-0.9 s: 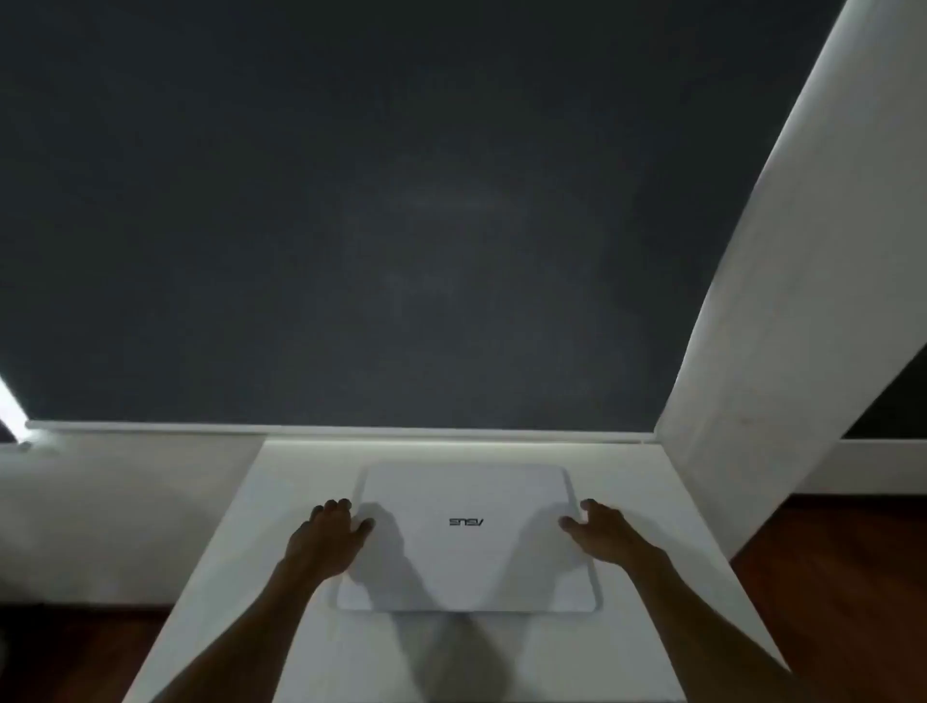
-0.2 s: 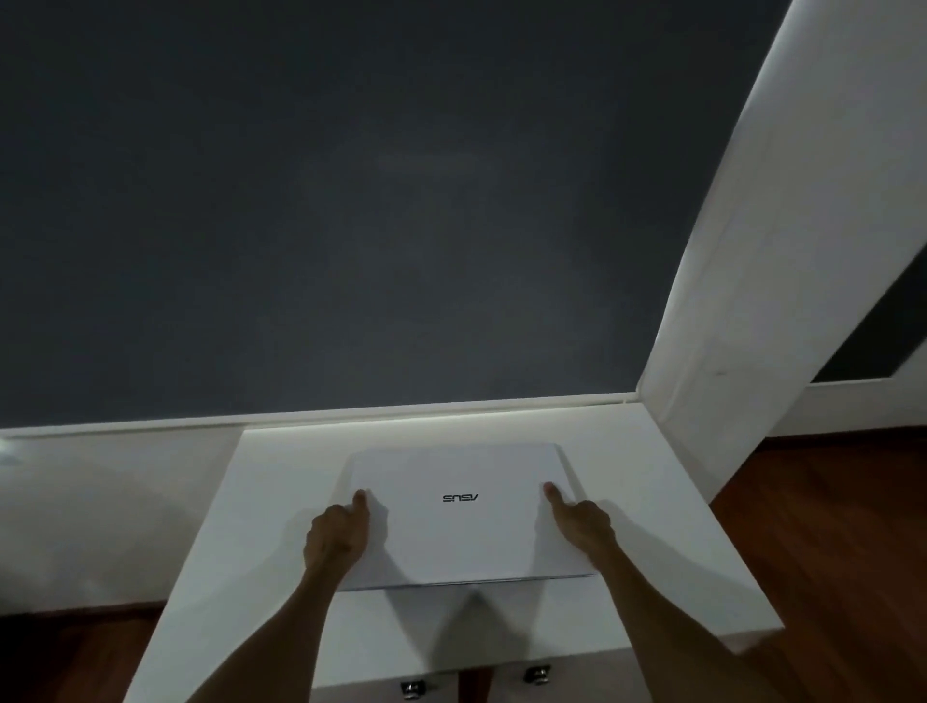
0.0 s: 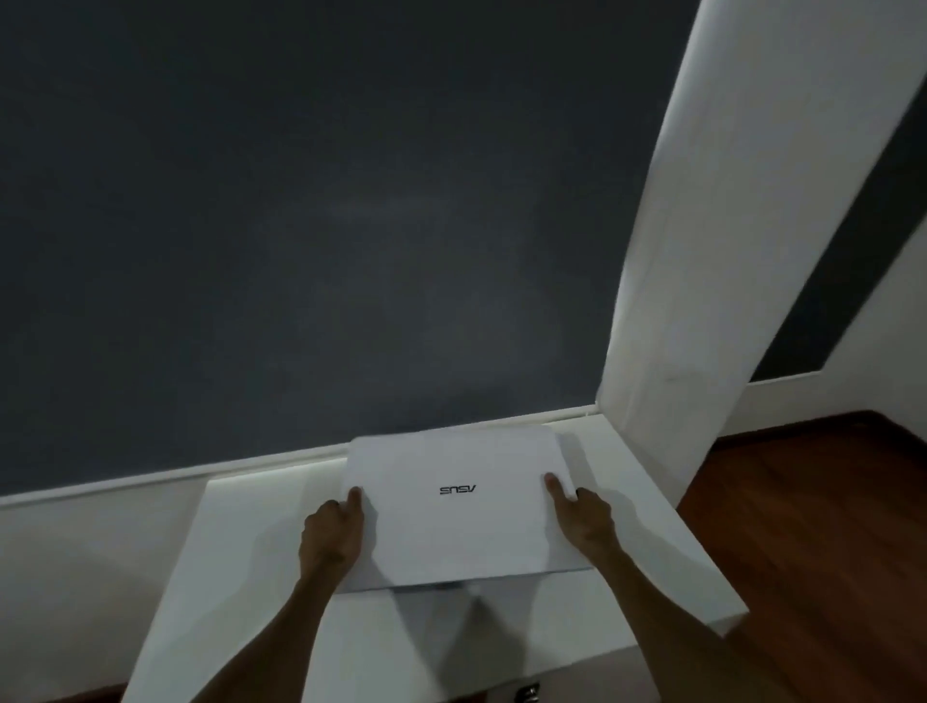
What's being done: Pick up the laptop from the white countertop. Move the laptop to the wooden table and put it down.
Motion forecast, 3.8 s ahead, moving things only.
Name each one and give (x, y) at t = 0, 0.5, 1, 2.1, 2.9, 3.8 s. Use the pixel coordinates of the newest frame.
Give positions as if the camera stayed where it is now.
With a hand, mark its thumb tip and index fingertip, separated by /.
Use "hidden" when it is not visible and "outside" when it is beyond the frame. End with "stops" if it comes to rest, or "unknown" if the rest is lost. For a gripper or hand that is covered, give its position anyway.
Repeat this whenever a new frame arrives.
white ASUS laptop: (459, 506) (739, 455) outside outside outside outside
left hand: (354, 489)/(345, 517) (602, 388)/(579, 411) outside outside outside outside
right hand: (551, 473)/(563, 510) (925, 475)/(893, 499) outside unknown

